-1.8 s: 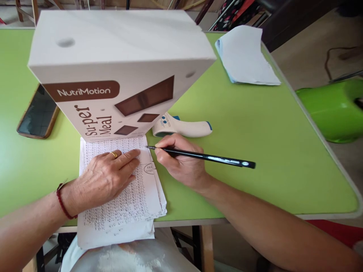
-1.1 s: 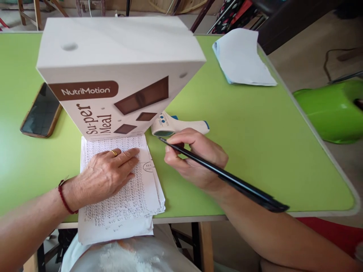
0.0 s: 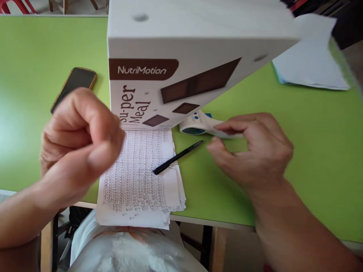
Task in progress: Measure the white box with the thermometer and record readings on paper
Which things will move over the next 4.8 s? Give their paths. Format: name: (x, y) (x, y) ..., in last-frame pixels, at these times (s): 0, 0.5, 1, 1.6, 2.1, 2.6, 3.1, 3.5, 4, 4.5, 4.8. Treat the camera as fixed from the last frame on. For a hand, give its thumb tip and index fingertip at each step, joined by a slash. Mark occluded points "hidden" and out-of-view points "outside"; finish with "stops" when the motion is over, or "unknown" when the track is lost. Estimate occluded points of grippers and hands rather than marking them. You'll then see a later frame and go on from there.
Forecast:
white NutriMotion box: hidden (165, 68) (165, 89) (164, 98) (165, 98) (166, 99) (159, 70) (158, 75) (160, 66) (164, 59) (164, 59)
white and blue infrared thermometer: (205, 125) (206, 116) (274, 152) (209, 145) (211, 147) (217, 152) hidden (209, 118) (204, 121) (212, 121) (212, 121)
black pen: (178, 157) (178, 157) (178, 157) (178, 157) (178, 157) (178, 157) (178, 157) (178, 157) (178, 157) (205, 151) (248, 152)
left hand: (105, 128)/(112, 103) (142, 124)/(122, 74) (146, 128)/(128, 93) (142, 135)/(126, 103) (146, 136)/(124, 103) (145, 138)/(125, 104) (139, 122)/(119, 72) (141, 119)/(127, 72) (143, 127)/(120, 73) (148, 170)/(157, 169) (153, 166)/(165, 159)
right hand: (210, 135)/(205, 129) (204, 128)/(213, 103) (233, 186)/(224, 167) (180, 177)/(185, 176) (180, 179)/(189, 179) (182, 183)/(183, 172) (277, 149)/(273, 131) (200, 128)/(204, 107) (207, 131)/(199, 117) (200, 148)/(201, 155) (193, 142)/(191, 141)

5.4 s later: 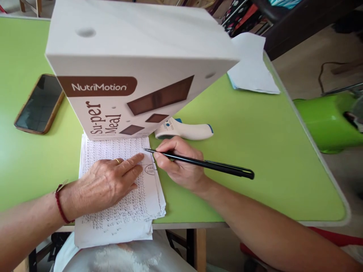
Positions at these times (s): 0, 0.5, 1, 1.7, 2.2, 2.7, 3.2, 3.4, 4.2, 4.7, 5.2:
white NutriMotion box: (132, 76) (132, 76) (132, 76) (132, 76) (132, 76) (132, 76) (132, 76) (132, 76) (132, 76) (132, 76) (125, 85)
white and blue infrared thermometer: (183, 130) (183, 130) (183, 130) (183, 130) (183, 130) (183, 130) (183, 130) (183, 130) (183, 130) (183, 130) (168, 127)
black pen: (200, 163) (199, 163) (202, 162) (205, 161) (204, 161) (209, 161) (209, 161) (211, 160) (181, 186) (145, 180) (141, 194)
left hand: (135, 179)/(138, 170) (136, 180)/(139, 169) (136, 180)/(139, 168) (135, 181)/(138, 169) (134, 181)/(138, 168) (134, 180)/(137, 169) (133, 180)/(138, 168) (134, 181)/(137, 169) (131, 172)/(131, 166) (103, 125)/(61, 89) (114, 135)/(91, 96)
right hand: (154, 153)/(159, 157) (153, 154)/(159, 158) (156, 152)/(160, 157) (156, 153)/(161, 157) (157, 152)/(162, 157) (158, 151)/(164, 157) (158, 150)/(165, 156) (159, 150)/(167, 156) (175, 152)/(166, 155) (162, 157)/(158, 160) (171, 136)/(169, 116)

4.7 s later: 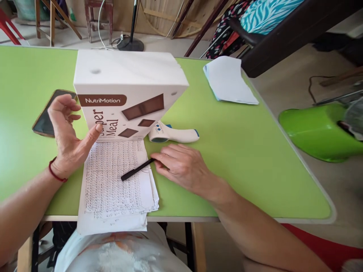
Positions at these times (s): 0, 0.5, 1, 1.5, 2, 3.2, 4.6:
white NutriMotion box: (126, 97) (125, 98) (130, 103) (142, 122) (143, 123) (144, 122) (124, 97)
white and blue infrared thermometer: (172, 134) (162, 132) (256, 129) (184, 159) (175, 159) (174, 162) (194, 125)
black pen: (138, 169) (134, 178) stops
left hand: (106, 127)/(77, 101) (115, 136)/(97, 106) (119, 142)/(105, 117) (126, 153)/(106, 122) (128, 156)/(106, 125) (127, 158)/(108, 126) (111, 136)/(89, 105)
right hand: (156, 157)/(153, 160) (165, 140)/(162, 123) (218, 160)/(203, 134) (175, 191)/(159, 170) (166, 193)/(158, 177) (162, 195)/(157, 182) (170, 149)/(177, 133)

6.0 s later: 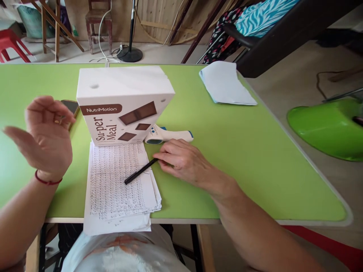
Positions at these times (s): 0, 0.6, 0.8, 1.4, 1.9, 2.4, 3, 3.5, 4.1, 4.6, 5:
black pen: (142, 171) (209, 153) (188, 155) (186, 156) (181, 159) (181, 160) (182, 159) (183, 159) (184, 160) (184, 159) (187, 158)
left hand: outside/(56, 108) (137, 193)/(143, 169) (136, 192)/(142, 169) stops
right hand: (159, 156)/(154, 160) (165, 149)/(168, 149) (152, 154)/(150, 153) (153, 153)/(155, 157) (149, 157)/(152, 160) (149, 157)/(152, 161) (150, 156)/(153, 161) (150, 156)/(154, 160) (151, 157)/(155, 162) stops

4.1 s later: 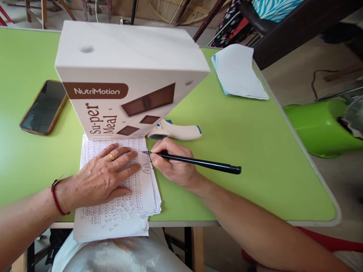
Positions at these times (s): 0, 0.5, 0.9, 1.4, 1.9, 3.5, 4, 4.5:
white NutriMotion box: (126, 84) (126, 84) (126, 84) (126, 84) (126, 84) (139, 122) (142, 124) (144, 125)
white and blue infrared thermometer: (173, 131) (173, 131) (173, 131) (173, 131) (173, 131) hidden (179, 167) (178, 169)
black pen: (193, 161) (193, 160) (197, 159) (200, 161) (154, 175) (137, 193) stops
right hand: (152, 154)/(158, 161) (153, 152)/(159, 158) (155, 152)/(160, 159) (156, 152)/(162, 158) (169, 150)/(162, 154) unknown

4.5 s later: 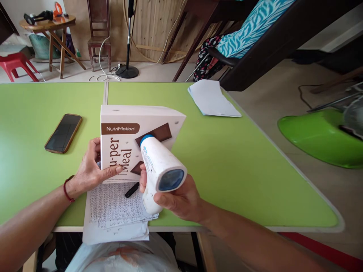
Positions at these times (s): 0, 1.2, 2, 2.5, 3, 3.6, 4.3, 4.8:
white NutriMotion box: (136, 142) (135, 142) (114, 117) (120, 119) (119, 110) stops
white and blue infrared thermometer: (160, 171) (159, 173) (175, 135) (156, 144) (157, 145) (161, 146) stops
black pen: (132, 190) (132, 190) (132, 190) (132, 190) (132, 190) (206, 161) (176, 164) (174, 165)
left hand: (123, 169)/(108, 142) (121, 174)/(114, 142) (110, 150)/(99, 132) (110, 147)/(103, 127) (104, 143)/(87, 122) (132, 191)/(137, 170) (130, 188)/(140, 174) unknown
right hand: (151, 201)/(147, 186) (151, 211)/(147, 185) (162, 160)/(167, 138) (159, 151)/(154, 137) (162, 151)/(156, 142) (171, 159)/(172, 162) (147, 165)/(152, 169) (147, 165)/(151, 169)

